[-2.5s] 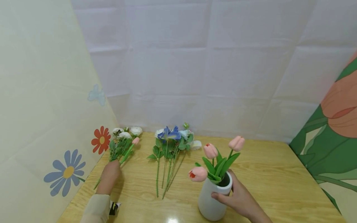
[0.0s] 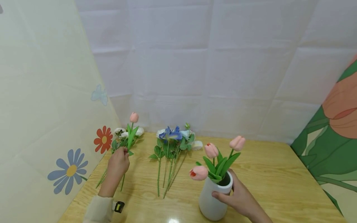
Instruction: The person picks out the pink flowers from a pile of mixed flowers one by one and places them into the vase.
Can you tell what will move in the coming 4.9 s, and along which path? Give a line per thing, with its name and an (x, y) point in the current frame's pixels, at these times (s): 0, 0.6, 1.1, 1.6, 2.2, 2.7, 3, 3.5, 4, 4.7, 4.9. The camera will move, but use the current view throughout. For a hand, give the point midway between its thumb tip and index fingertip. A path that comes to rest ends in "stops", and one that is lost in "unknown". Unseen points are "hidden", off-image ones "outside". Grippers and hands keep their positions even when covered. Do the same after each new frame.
pink tulip: (129, 146) (131, 144) (135, 143) (141, 141) (148, 139) (154, 138) (157, 138) (158, 137) (161, 136) (165, 133) (167, 133)
left hand: (135, 153) (138, 150) (143, 149) (150, 148) (157, 146) (164, 147) (168, 147) (173, 147) (178, 144) (186, 143) (188, 144)

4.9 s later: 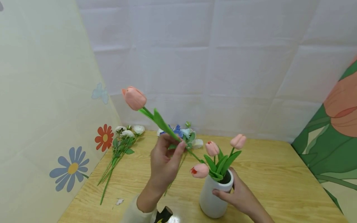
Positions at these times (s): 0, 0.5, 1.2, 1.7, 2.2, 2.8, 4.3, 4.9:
pink tulip: (168, 131) (175, 133) (191, 138) (196, 138) (197, 138) (199, 146) (209, 157) (210, 159)
left hand: (189, 142) (196, 144) (207, 149) (211, 152) (210, 151) (211, 158) (220, 169) (220, 168)

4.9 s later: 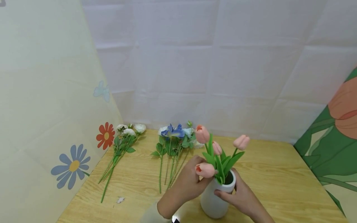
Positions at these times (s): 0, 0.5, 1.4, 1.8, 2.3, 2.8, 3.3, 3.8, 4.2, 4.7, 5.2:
pink tulip: (212, 159) (221, 166) stops
left hand: (223, 168) (227, 168) (200, 168) (188, 165) (175, 163) (160, 160) (149, 159) (136, 159) (129, 161) (124, 163) (119, 162)

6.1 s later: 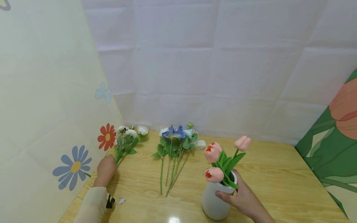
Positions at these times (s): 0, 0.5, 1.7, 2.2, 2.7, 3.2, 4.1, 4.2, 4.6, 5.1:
white flower sprig: (123, 150) (125, 147) (142, 149) (148, 153) stops
left hand: (119, 165) (120, 162) (144, 161) (146, 169) (147, 165) (124, 163) stops

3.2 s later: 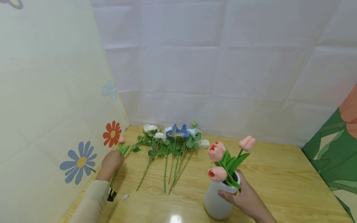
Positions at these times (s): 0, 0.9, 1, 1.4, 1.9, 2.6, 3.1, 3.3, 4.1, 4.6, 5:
pink tulip: (120, 155) (120, 156) (120, 156) (120, 156) (120, 156) (118, 155) (116, 150) (118, 148) (128, 140) (140, 137) (147, 136)
left hand: (128, 160) (125, 160) (125, 160) (125, 161) (126, 162) (124, 159) (124, 152) (126, 149) (135, 140) (149, 139) (158, 140)

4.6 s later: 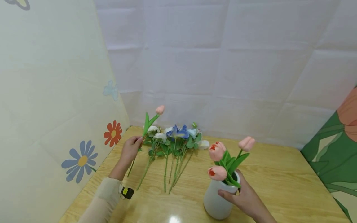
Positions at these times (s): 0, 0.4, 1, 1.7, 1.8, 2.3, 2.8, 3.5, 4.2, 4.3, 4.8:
pink tulip: (143, 135) (151, 133) (158, 133) (167, 132) (169, 133) (175, 134) (180, 135) (185, 129) (192, 125) (194, 126) (207, 132)
left hand: (150, 139) (159, 140) (167, 140) (176, 141) (177, 142) (184, 145) (190, 145) (197, 141) (204, 136) (206, 136) (218, 143)

